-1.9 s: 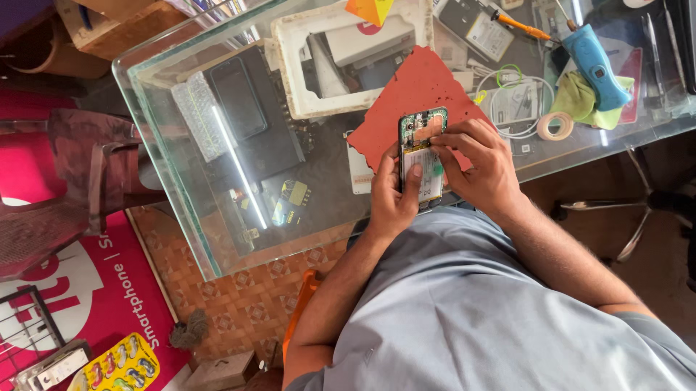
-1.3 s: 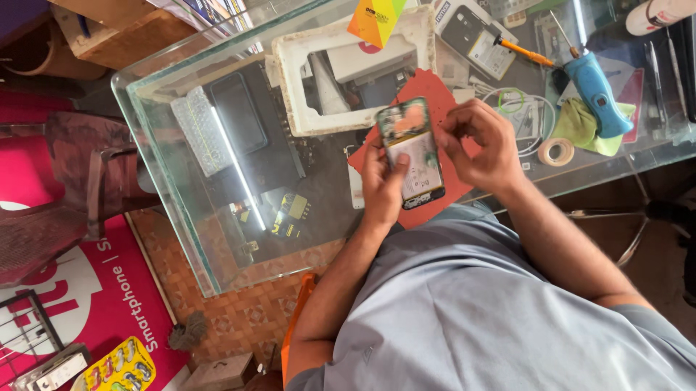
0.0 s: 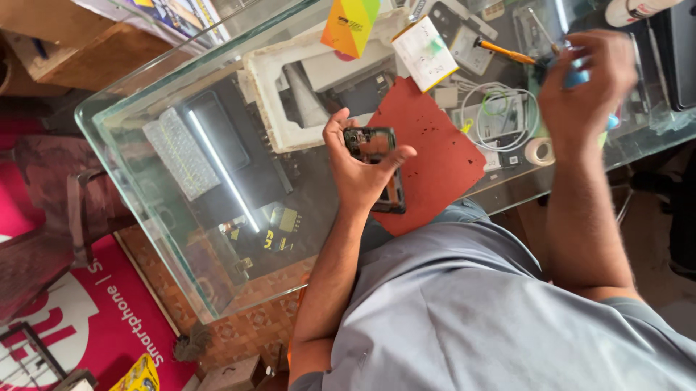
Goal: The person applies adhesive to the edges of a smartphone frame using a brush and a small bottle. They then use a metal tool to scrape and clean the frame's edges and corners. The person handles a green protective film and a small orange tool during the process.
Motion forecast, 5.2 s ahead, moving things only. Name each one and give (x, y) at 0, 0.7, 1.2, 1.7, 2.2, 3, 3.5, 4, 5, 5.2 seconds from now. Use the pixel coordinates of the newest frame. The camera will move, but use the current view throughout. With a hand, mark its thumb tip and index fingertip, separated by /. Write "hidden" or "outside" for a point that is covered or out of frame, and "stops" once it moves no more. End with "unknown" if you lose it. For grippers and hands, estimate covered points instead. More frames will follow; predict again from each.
opened black smartphone: (377, 163) (353, 169) (358, 163) (375, 151) (376, 151) (373, 153) (376, 153) (379, 151) (386, 154) (386, 153)
white squeeze bottle with red cap: (638, 8) (619, 25) (583, 84) (524, 170) (484, 174) (549, 126) (599, 27) (590, 19) stops
long silver metal tool: (658, 63) (658, 63) (658, 63) (658, 63) (658, 63) (658, 63) hidden hidden (624, 88) (485, 134)
left hand: (406, 151)/(347, 114) (352, 157)/(348, 134) (356, 148)/(344, 146) (369, 149)/(369, 138) (373, 151)/(374, 141) (352, 140)/(354, 128) (402, 140)/(365, 135) (402, 140)/(369, 136) (410, 141)/(386, 138) (409, 139)/(382, 137)
right hand: (572, 52)/(574, 36) (597, 45)/(630, 12) (573, 97)/(604, 69) (500, 170)/(537, 138) (459, 176)/(492, 142) (541, 145)/(570, 115) (620, 25)/(635, 20) (641, 80)/(642, 77) (629, 96)/(612, 94) (483, 141)/(478, 138)

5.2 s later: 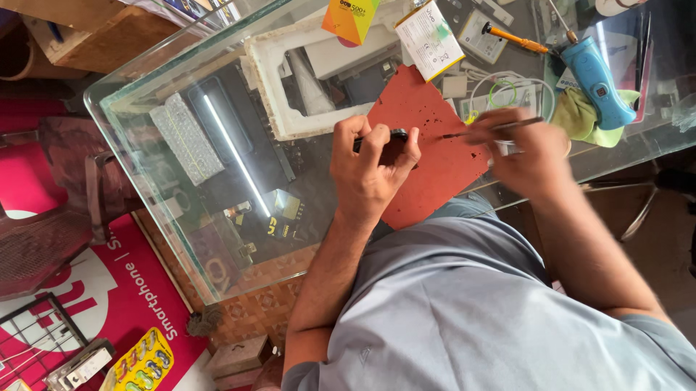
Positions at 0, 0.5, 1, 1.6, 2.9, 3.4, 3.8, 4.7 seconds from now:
opened black smartphone: (389, 146) (390, 148) (395, 145) (398, 144) (375, 155) (380, 154) (381, 156) (373, 169)
long silver metal tool: (495, 128) (521, 163) (498, 172) (498, 192) (462, 160) (463, 143) (459, 146) (558, 106)
left hand: (414, 132)/(385, 130) (419, 136)/(377, 130) (421, 138)/(382, 129) (425, 140)/(385, 131) (375, 126)/(353, 131) (379, 127)/(358, 129) (384, 129)/(364, 127) (376, 148)/(357, 155)
right hand: (495, 135)/(490, 131) (447, 149)/(472, 143) (441, 144)/(459, 141) (444, 141)/(459, 146) (392, 146)/(418, 150) (402, 141)/(424, 144) (404, 143)/(430, 147) (532, 107)/(551, 95)

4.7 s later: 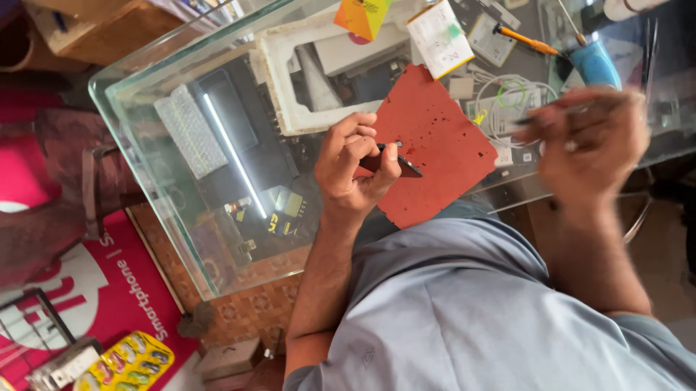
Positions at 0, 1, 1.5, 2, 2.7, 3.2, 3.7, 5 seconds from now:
opened black smartphone: (389, 162) (284, 254) (243, 283) (212, 294) (219, 294) (249, 268) (247, 260) (197, 251)
long silver metal tool: (576, 111) hidden hidden hidden hidden (347, 97) hidden hidden
red rubber mat: (426, 146) (426, 146) (426, 146) (426, 146) (426, 146) (275, 188) (275, 156) (275, 156)
left hand: (394, 142)/(375, 147) (242, 238)/(234, 245) (206, 260)/(199, 264) (173, 276)/(167, 284) (170, 286)/(164, 296) (199, 259)/(192, 269) (201, 246)/(196, 253) (169, 225)/(162, 229)
right hand: (548, 112)/(567, 101) (406, 165)/(416, 158) (377, 193)/(407, 159) (305, 184)/(320, 154) (320, 195)/(324, 179) (321, 230)/(321, 191) (333, 246)/(336, 240) (419, 210)/(472, 205)

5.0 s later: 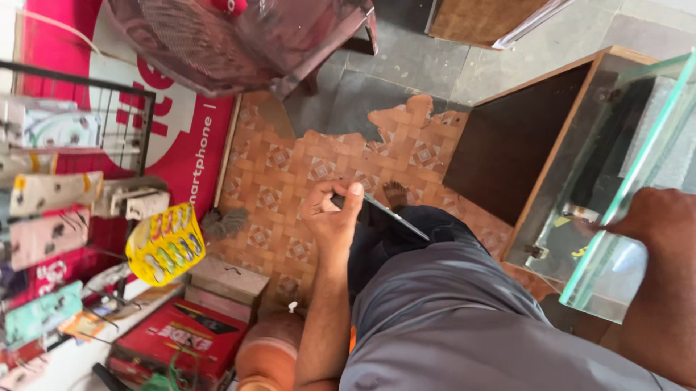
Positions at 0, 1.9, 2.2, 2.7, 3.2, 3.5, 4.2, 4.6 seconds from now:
opened black smartphone: (383, 218) (230, 203) (235, 226) (396, 199) (622, 154) (649, 150) (638, 115) (640, 107)
small stained nozzle bottle: hidden outside (290, 173) (543, 136) outside (651, 32) outside outside
red rubber mat: (516, 125) (516, 125) (516, 125) (516, 125) (516, 125) (636, 77) (628, 151) (617, 142)
left hand: (357, 185)/(346, 189) (201, 191)/(195, 200) (199, 210)/(191, 218) (362, 182)/(343, 194) (599, 114)/(577, 130) (635, 103)/(610, 115) (636, 69)/(614, 79) (644, 66)/(622, 77)
right hand: (579, 221)/(642, 223) outside (292, 191)/(274, 133) (519, 157)/(535, 106) (684, 62)/outside (641, 53)/(661, 3) outside outside

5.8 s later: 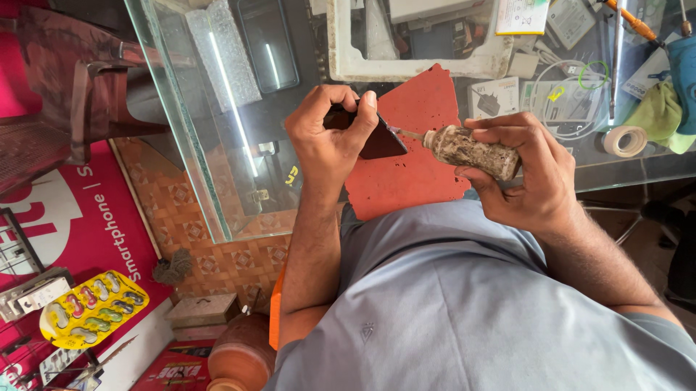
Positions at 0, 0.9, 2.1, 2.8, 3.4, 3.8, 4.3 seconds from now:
opened black smartphone: (375, 134) (380, 132) (376, 128) (363, 131) (359, 131) (360, 130) (372, 134)
small stained nozzle bottle: (472, 152) (647, 50) hidden hidden hidden hidden hidden
dark metal scraper blade: hidden hidden outside (418, 118) (421, 140) (421, 155) (437, 132)
left hand: (370, 92)/(353, 108) (366, 89)/(348, 101) (366, 89)/(344, 100) (345, 97)/(327, 115) (349, 100)/(329, 114) (357, 104)/(337, 115) (368, 109)/(345, 113)
right hand: (453, 165)/(484, 133) (638, 87)/(671, 78) outside (408, 124)/(406, 117) (387, 129)/(390, 128) (393, 131)/(400, 135) (401, 129)/(412, 127)

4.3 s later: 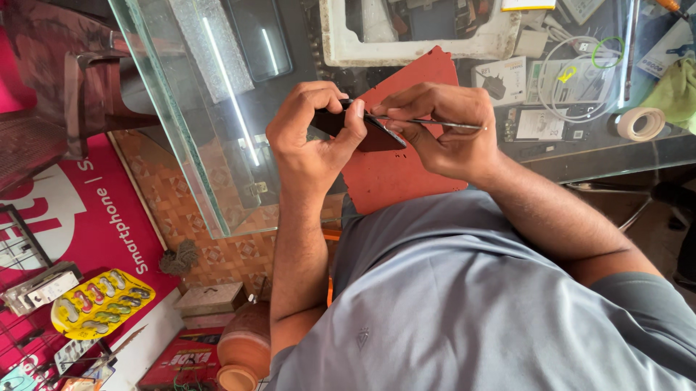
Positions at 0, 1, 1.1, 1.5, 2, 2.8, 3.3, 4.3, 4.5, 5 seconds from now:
opened black smartphone: (364, 127) (367, 126) (365, 124) (367, 125) (367, 132) (366, 130) (366, 127) (368, 136) stops
dark metal scraper blade: (433, 123) (440, 111) (440, 108) (441, 117) (446, 143) (439, 155) (447, 135) (444, 170) (444, 147) (432, 169)
left hand: (359, 101)/(334, 107) (368, 110)/(348, 108) (373, 111)/(347, 109) (363, 110)/(341, 112) (350, 115)/(332, 119) (354, 120)/(339, 119) (350, 120)/(335, 116) (345, 129)/(336, 123) (345, 133)/(338, 125) (341, 137)/(340, 126)
right hand: (395, 120)/(406, 118) (407, 118)/(410, 120) (407, 119)/(409, 121) (410, 126)/(412, 129) (421, 145)/(424, 144) (411, 152)/(419, 152) (416, 142)/(417, 146) (420, 165)/(421, 164) (418, 156)/(420, 156) (408, 173)/(410, 171)

